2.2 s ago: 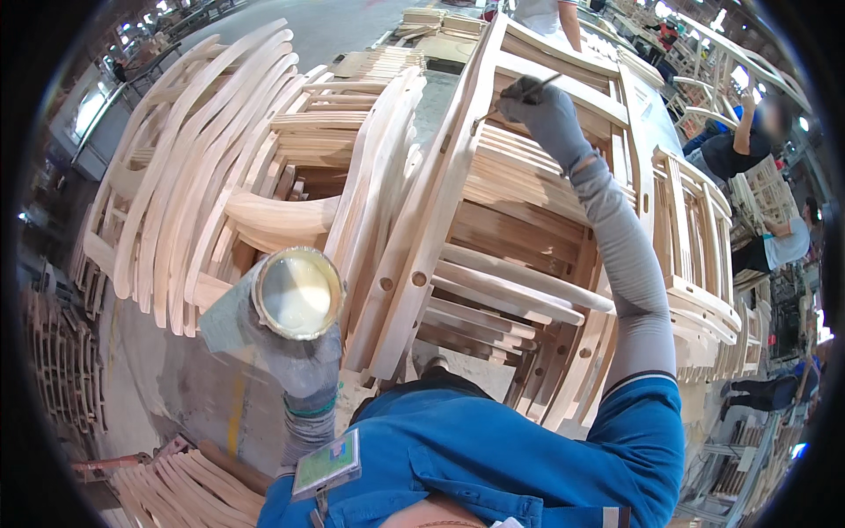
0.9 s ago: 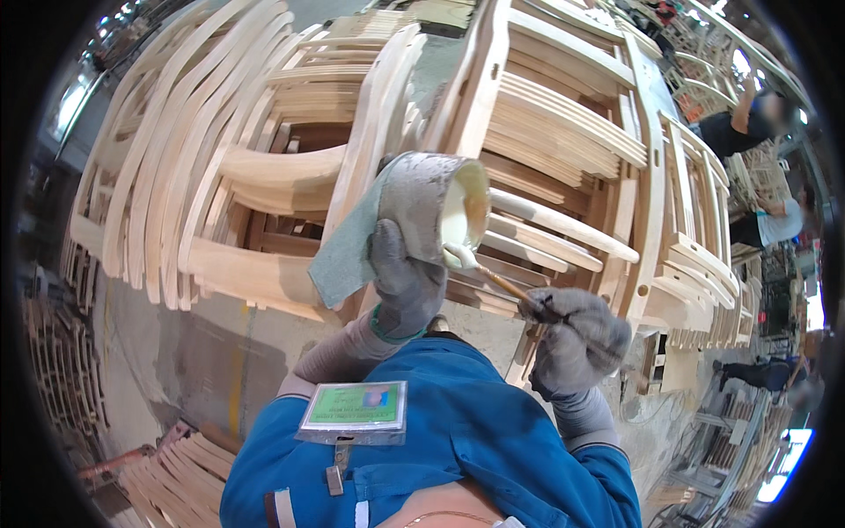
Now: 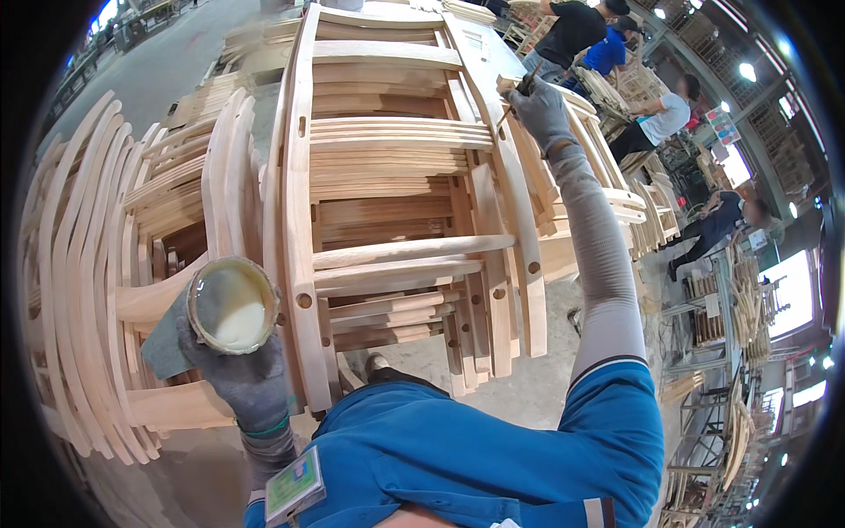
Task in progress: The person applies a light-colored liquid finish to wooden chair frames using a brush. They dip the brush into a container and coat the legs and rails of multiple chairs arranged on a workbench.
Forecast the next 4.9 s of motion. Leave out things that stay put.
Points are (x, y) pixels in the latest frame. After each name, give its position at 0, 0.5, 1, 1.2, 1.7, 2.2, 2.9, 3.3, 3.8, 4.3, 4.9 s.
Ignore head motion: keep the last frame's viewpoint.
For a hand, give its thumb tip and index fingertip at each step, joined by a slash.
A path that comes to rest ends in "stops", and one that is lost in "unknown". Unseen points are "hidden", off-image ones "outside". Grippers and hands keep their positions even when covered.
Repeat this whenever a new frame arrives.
round cup of glue: (232, 305) (223, 303) (226, 302) (223, 309) (219, 344) (234, 360) (275, 391) (321, 336) (423, 343) (404, 326) (408, 327)
thin wooden brush: (519, 95) (518, 92) (523, 91) (531, 130) (566, 231) (546, 330) (540, 336) (587, 292) (559, 363) (516, 398) (538, 325)
gray-green sandpaper sheet: (166, 343) (161, 339) (162, 337) (160, 345) (160, 380) (176, 389) (230, 427) (255, 379) (333, 363) (326, 371) (325, 351)
wooden chair back frame: (403, 143) (403, 143) (403, 143) (403, 143) (403, 143) (415, 143) (407, 138) (422, 115) (416, 121) stops
left hand: (210, 329)/(200, 295) (234, 323)/(191, 295) (262, 322)/(189, 299) (244, 337)/(189, 305) (237, 364)/(191, 323) (192, 376)/(209, 336) (251, 419)/(242, 382) (282, 370)/(280, 325) (381, 369)/(375, 324) (343, 358)/(372, 312) (370, 353)/(363, 307)
right hand: (505, 90)/(517, 91) (507, 91)/(517, 87) (509, 92)/(523, 95) (520, 131)/(529, 133) (557, 211)/(553, 198) (525, 329)/(550, 312) (521, 327)/(547, 309) (567, 288)/(593, 264) (540, 366)/(561, 351) (525, 413)/(539, 403) (562, 332)/(565, 323)

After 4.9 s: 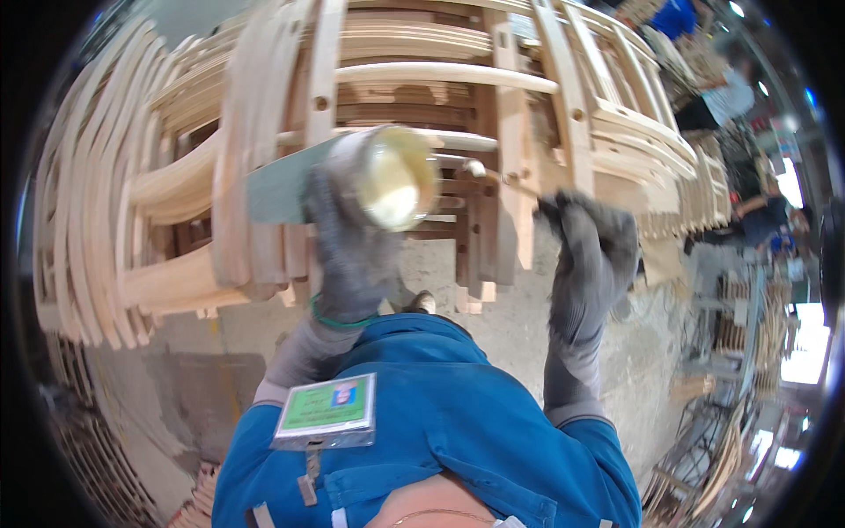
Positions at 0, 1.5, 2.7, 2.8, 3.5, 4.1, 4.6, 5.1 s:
round cup of glue: (383, 177) (238, 207) (203, 250) (198, 262) (178, 299) (177, 294) (216, 231) (244, 205)
thin wooden brush: (544, 201) (571, 173) (269, 287) (272, 179) (243, 125) (243, 123) (308, 186) (372, 273)
gray-green sandpaper sheet: (283, 187) (161, 254) (176, 321) (170, 325) (157, 361) (151, 353) (162, 289) (174, 275)
left hand: (329, 194)/(339, 151) (260, 238)/(192, 210) (208, 292)/(175, 274) (212, 296)/(176, 278) (207, 301)/(154, 322) (200, 301)/(151, 314) (255, 266)/(167, 254) (216, 265)/(195, 196)
right hand: (575, 214)/(580, 206) (557, 167)/(557, 169) (294, 297)/(277, 271) (264, 181)/(265, 166) (239, 155)/(242, 142) (235, 151)/(247, 136) (284, 209)/(281, 178) (380, 303)/(374, 275)

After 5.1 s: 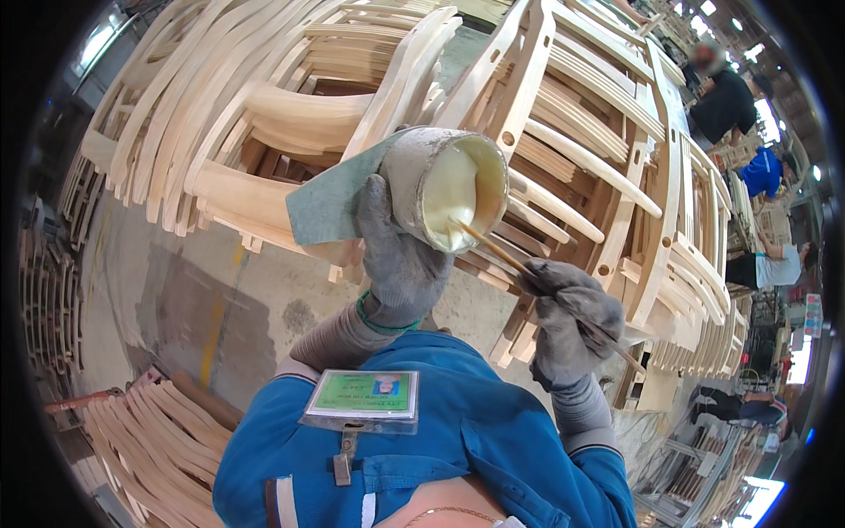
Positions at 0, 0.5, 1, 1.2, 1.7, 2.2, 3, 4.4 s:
round cup of glue: (445, 187) (421, 170) (367, 162) (361, 158) (357, 158) (347, 158) (425, 169) (321, 170)
thin wooden brush: (549, 294) (674, 161) (665, 128) (661, 138) (656, 139) (652, 163) (528, 224) (539, 25)
gray-green sandpaper sheet: (330, 202) (333, 175) (291, 166) (286, 161) (283, 159) (269, 162) (322, 183) (257, 180)
left hand: (399, 221)/(386, 148) (418, 201)/(369, 154) (341, 175)/(326, 150) (342, 172)/(320, 149) (359, 181)/(312, 148) (348, 186)/(300, 151) (373, 170)/(387, 137) (336, 180)/(301, 151)
right hand: (540, 318)/(555, 296) (676, 155)/(672, 156) (653, 124)/(659, 131) (650, 134)/(656, 138) (645, 137)/(653, 139) (643, 165)/(646, 164) (506, 249)/(528, 223) (530, 21)/(527, 25)

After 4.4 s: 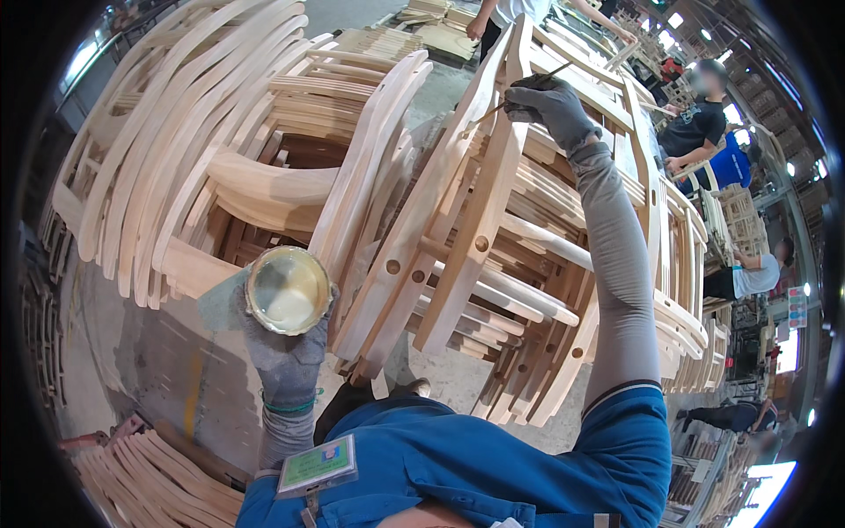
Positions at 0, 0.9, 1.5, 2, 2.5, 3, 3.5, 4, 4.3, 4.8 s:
round cup of glue: (288, 290) (284, 286) (242, 283) (379, 323) (541, 429) (614, 474) (676, 440) (702, 333) (702, 338) (694, 319)
thin wooden brush: (523, 92) (526, 101) (512, 127) (482, 421) (610, 504) outside (651, 510) (705, 416) (724, 372) (710, 373)
gray-green sandpaper sheet: (223, 305) (216, 297) (179, 291) (280, 291) (496, 407) (611, 448) (675, 408) (698, 317) (697, 319) (679, 333)
left hand: (304, 306)/(264, 264) (296, 303)/(256, 263) (276, 312)/(220, 259) (374, 357)/(324, 287) (522, 425)/(540, 394) (602, 487)/(622, 450) (662, 451)/(683, 419) (702, 327)/(703, 317) (704, 322)/(702, 319) (695, 326)/(682, 301)
right hand: (513, 88)/(510, 90) (507, 101)/(508, 104) (503, 132)/(505, 128) (464, 404)/(495, 414) (597, 505)/(603, 510) outside (652, 507)/(654, 508) (703, 415)/(709, 416) (718, 372)/(726, 370) (706, 386)/(717, 381)

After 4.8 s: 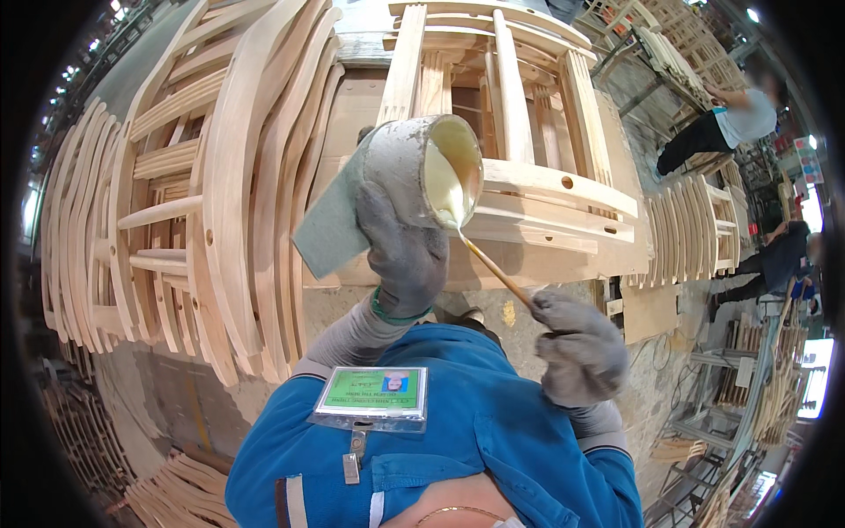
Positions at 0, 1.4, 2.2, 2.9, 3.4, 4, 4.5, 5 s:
round cup of glue: (424, 172) (346, 195) (384, 187) (396, 160) (327, 148) (301, 161) (302, 150) (421, 82)
thin wooden brush: (535, 306) (514, 164) (527, 211) (495, 261) outside outside outside (587, 10)
gray-green sandpaper sheet: (330, 227) (263, 224) (289, 204) (305, 215) (254, 185) (236, 200) (232, 190) (326, 91)
left hand: (357, 194)/(369, 152) (285, 212)/(313, 179) (399, 222)/(318, 182) (346, 169)/(357, 137) (281, 167)/(287, 136) (345, 166)/(251, 175) (348, 155)/(256, 159) (373, 86)/(377, 65)
right hand: (535, 341)/(559, 333) (481, 172)/(501, 175) (549, 204)/(552, 192) (488, 285)/(505, 269) outside outside outside (601, 2)/outside

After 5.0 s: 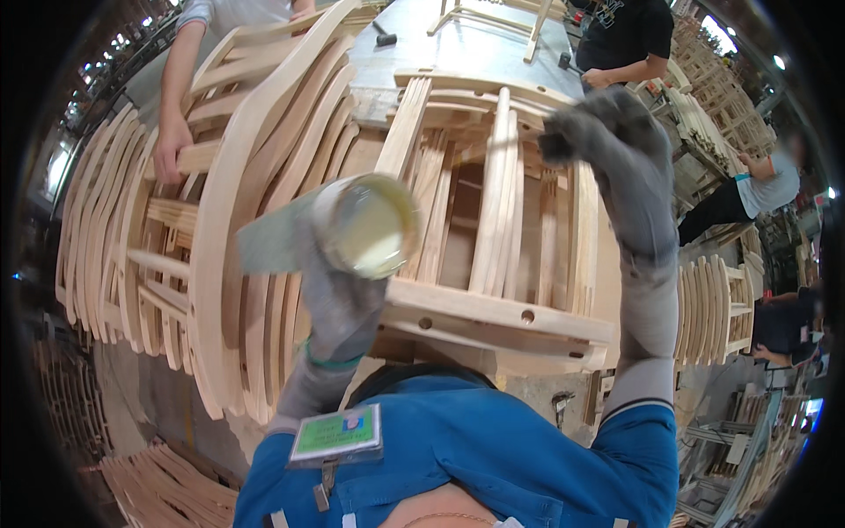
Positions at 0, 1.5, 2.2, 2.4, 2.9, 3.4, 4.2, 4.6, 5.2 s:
round cup of glue: (367, 226) (444, 240) (373, 202) (373, 203) (365, 207) (368, 208) (425, 212) (509, 273) (483, 289)
thin wooden brush: (561, 135) (591, 224) (627, 124) (627, 122) (616, 107) (608, 113) (650, 155) (605, 318) (563, 371)
gray-green sandpaper sheet: (275, 239) (359, 235) (309, 206) (307, 206) (301, 209) (304, 210) (348, 204) (418, 227) (377, 265)
left hand: (313, 241)/(330, 199) (395, 244)/(423, 210) (334, 206)/(357, 175) (333, 207)/(357, 173) (338, 207)/(350, 176) (337, 208)/(350, 179) (423, 228)/(401, 181) (442, 228)/(496, 225) (436, 291)/(468, 240)
right hand: (580, 124)/(565, 113) (626, 231)/(616, 218) (622, 112)/(621, 121) (620, 110)/(619, 119) (603, 100)/(610, 107) (606, 101)/(610, 109) (656, 152)/(650, 148) (585, 327)/(601, 310) (588, 383)/(597, 371)

